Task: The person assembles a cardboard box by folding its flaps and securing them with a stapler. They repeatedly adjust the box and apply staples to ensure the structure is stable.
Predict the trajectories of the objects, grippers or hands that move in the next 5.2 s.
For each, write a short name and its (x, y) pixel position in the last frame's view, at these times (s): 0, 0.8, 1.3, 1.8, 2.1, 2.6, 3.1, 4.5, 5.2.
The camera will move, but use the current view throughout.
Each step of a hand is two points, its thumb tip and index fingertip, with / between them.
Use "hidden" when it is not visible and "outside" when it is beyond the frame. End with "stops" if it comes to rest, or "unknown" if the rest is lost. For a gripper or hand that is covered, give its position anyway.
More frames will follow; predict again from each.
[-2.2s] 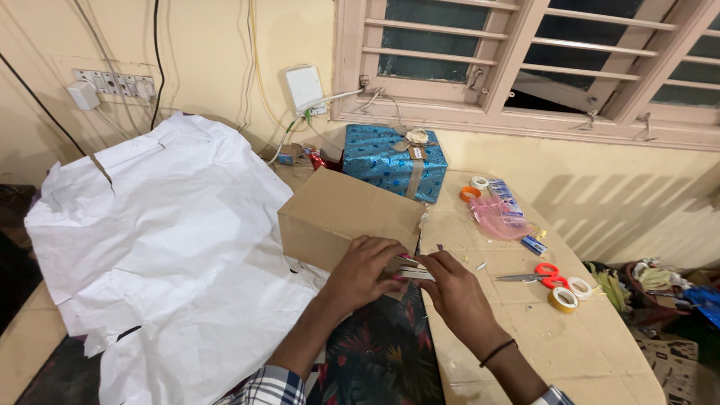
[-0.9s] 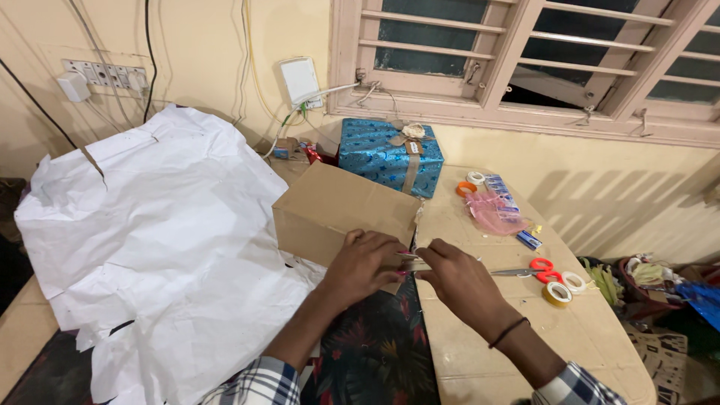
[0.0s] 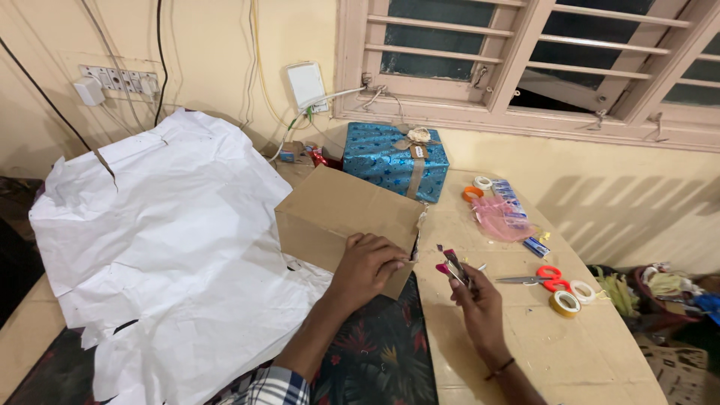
brown cardboard box: (348, 225) (360, 231) (368, 233) (373, 229) stops
pink and silver stapler: (452, 269) (452, 280) (442, 291) (457, 288) (462, 271) (422, 249) (407, 251) (463, 277) (457, 288)
left hand: (400, 266)/(406, 260) (368, 274)/(374, 244) (388, 270)/(385, 242) (403, 264)/(396, 237) stops
right hand: (452, 282)/(456, 266) (450, 291)/(454, 278) (456, 289)/(444, 296) (452, 295)/(459, 287) (472, 274)/(461, 264) (423, 270)/(420, 241) (417, 271)/(398, 252) (459, 282)/(485, 281) (449, 295)/(490, 276)

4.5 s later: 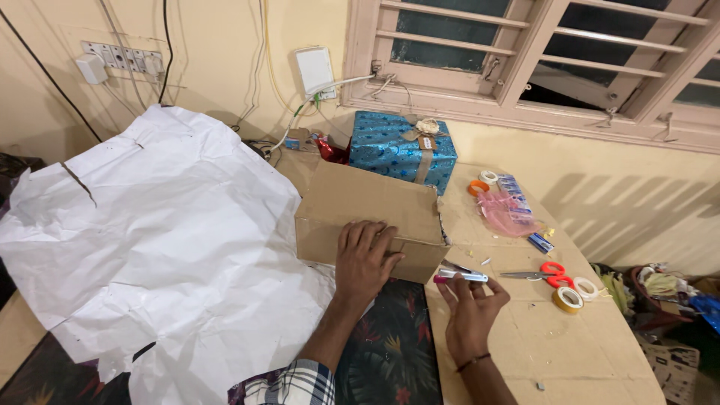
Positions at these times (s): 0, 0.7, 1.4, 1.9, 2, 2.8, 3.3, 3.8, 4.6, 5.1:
pink and silver stapler: (462, 273) (456, 284) (426, 270) (423, 269) (428, 265) (429, 257) (423, 254) (425, 253) (423, 255) (443, 269)
left hand: (403, 256)/(394, 229) (403, 255)/(394, 230) (406, 256)/(398, 230) (403, 255)/(396, 229) (403, 255)/(396, 228) (405, 275)/(396, 232) (407, 257)/(395, 229) (406, 254)/(396, 231) (403, 258)/(396, 222) (398, 250)/(397, 224)
right hand: (459, 278)/(484, 278) (448, 290)/(490, 273) (425, 270)/(439, 251) (422, 268)/(439, 252) (428, 265)/(446, 247) (432, 260)/(454, 241) (425, 259)/(440, 241) (427, 259)/(441, 244) (424, 259)/(436, 244) (446, 269)/(450, 259)

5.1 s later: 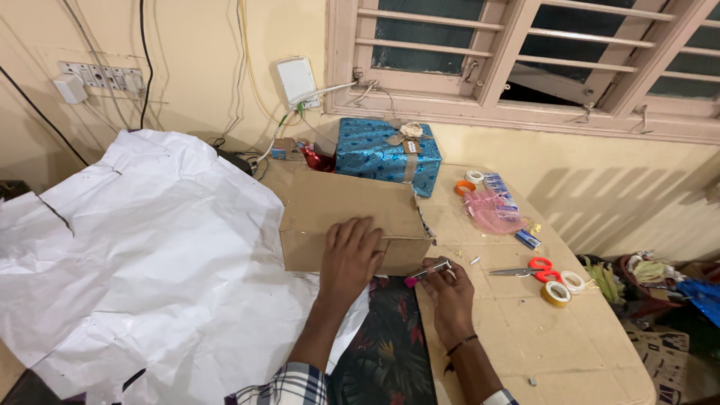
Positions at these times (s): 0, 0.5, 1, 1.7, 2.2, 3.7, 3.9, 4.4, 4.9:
pink and silver stapler: (429, 271) (420, 270) (409, 268) (399, 269) (398, 266) (397, 259) (398, 261) (426, 261) (431, 276)
left hand: (382, 256)/(379, 230) (374, 268)/(355, 215) (383, 280)/(360, 229) (383, 274)/(360, 231) (383, 270)/(360, 231) (376, 257)/(357, 230) (381, 262)/(358, 225) (362, 240)/(342, 215) (311, 224)/(259, 222)
right hand: (432, 272)/(436, 260) (426, 272)/(433, 256) (417, 272)/(424, 255) (407, 270)/(417, 255) (406, 268)/(421, 258) (400, 262)/(415, 259) (402, 260)/(417, 253) (433, 264)/(433, 254) (423, 257)/(429, 258)

